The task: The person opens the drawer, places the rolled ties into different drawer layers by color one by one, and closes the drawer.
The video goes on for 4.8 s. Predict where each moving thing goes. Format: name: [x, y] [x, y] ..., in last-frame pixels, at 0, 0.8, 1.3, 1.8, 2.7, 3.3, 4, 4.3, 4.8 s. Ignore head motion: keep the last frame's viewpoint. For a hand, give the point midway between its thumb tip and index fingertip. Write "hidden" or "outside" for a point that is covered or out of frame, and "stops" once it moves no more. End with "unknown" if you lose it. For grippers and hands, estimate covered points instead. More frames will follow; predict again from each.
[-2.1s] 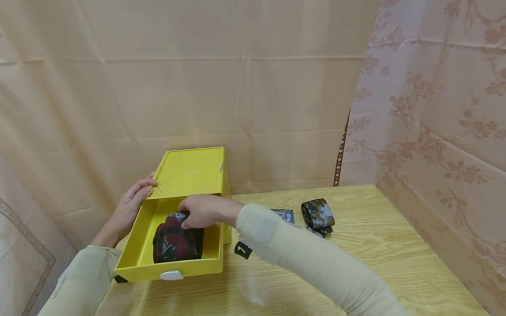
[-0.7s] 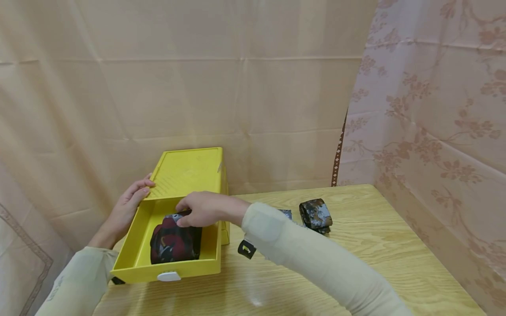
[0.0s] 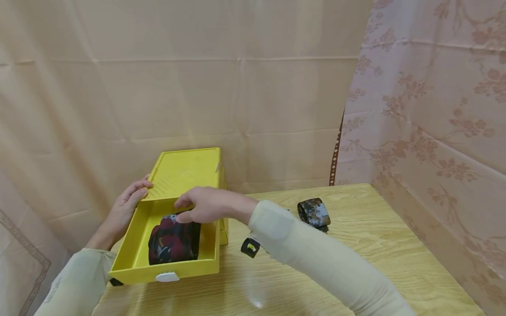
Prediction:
right hand: [177, 214] [192, 207] [187, 237] [179, 265] [164, 297] [162, 288] [160, 283] stops

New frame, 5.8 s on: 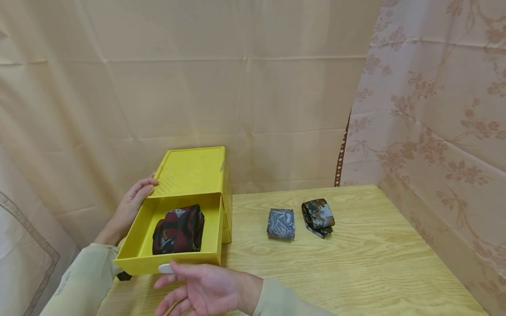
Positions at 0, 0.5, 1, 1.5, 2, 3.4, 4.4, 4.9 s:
yellow drawer with white handle: [173, 235] [173, 233] [175, 227] [177, 222] [178, 218] [180, 213] [182, 210] [182, 208]
right hand: [165, 274] [165, 270] [169, 262] [171, 253] [172, 244] [174, 234] [177, 223] [177, 218]

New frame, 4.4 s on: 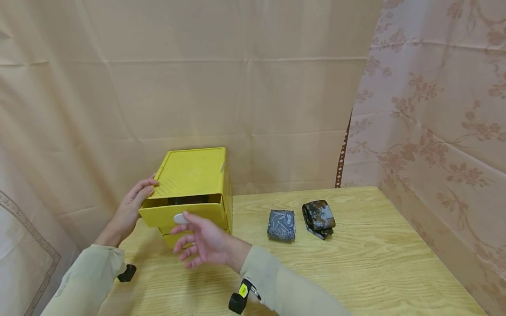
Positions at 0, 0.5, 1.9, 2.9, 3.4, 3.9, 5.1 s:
yellow drawer with white handle: [176, 230] [176, 230] [176, 230] [176, 230] [176, 230] [176, 230] [190, 224]
right hand: [177, 223] [178, 219] [180, 212] [181, 212] [186, 219] [189, 229] [187, 229]

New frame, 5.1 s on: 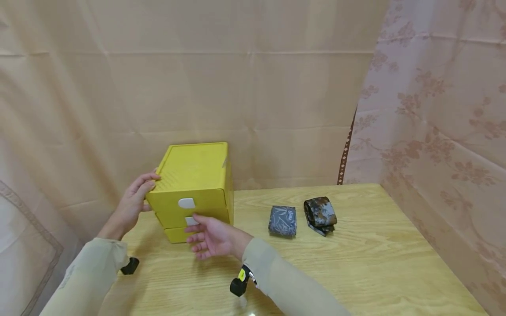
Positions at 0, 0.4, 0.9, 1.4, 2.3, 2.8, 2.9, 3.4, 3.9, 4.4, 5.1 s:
yellow drawer with white handle: [191, 220] [192, 220] [192, 219] [191, 220] [192, 219] [191, 220] [192, 220] [191, 223] [190, 225] [188, 228] [188, 233]
right hand: [188, 224] [188, 224] [188, 223] [188, 223] [188, 223] [188, 224] [188, 225] [186, 229] [184, 236] [182, 244] [181, 254]

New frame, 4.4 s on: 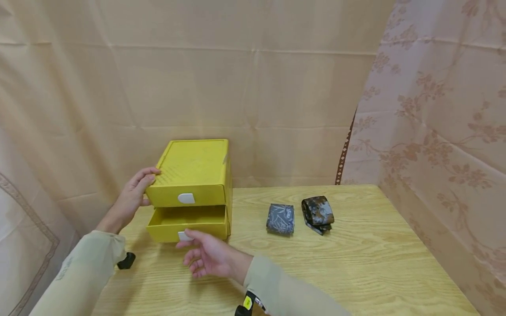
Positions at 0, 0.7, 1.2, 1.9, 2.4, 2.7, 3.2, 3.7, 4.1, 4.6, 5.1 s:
yellow drawer with white handle: [188, 224] [187, 229] [187, 232] [185, 238] [183, 243] [183, 245] stops
right hand: [180, 239] [179, 249] [178, 257] [175, 272] [173, 283] [172, 288] [170, 295] [170, 295] [170, 295] [172, 297] [178, 305]

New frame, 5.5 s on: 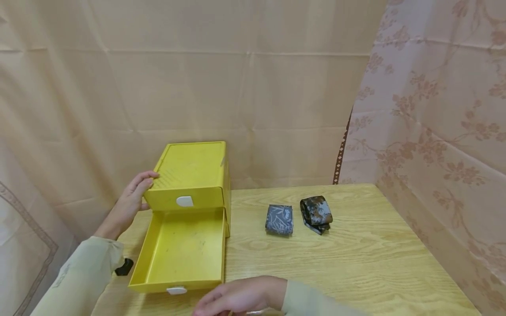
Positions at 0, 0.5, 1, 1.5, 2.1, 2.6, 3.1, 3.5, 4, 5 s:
right hand: [197, 314] [221, 296] [243, 254] [257, 226] [266, 208] [274, 205] [279, 206] [278, 209] [277, 211] [276, 212]

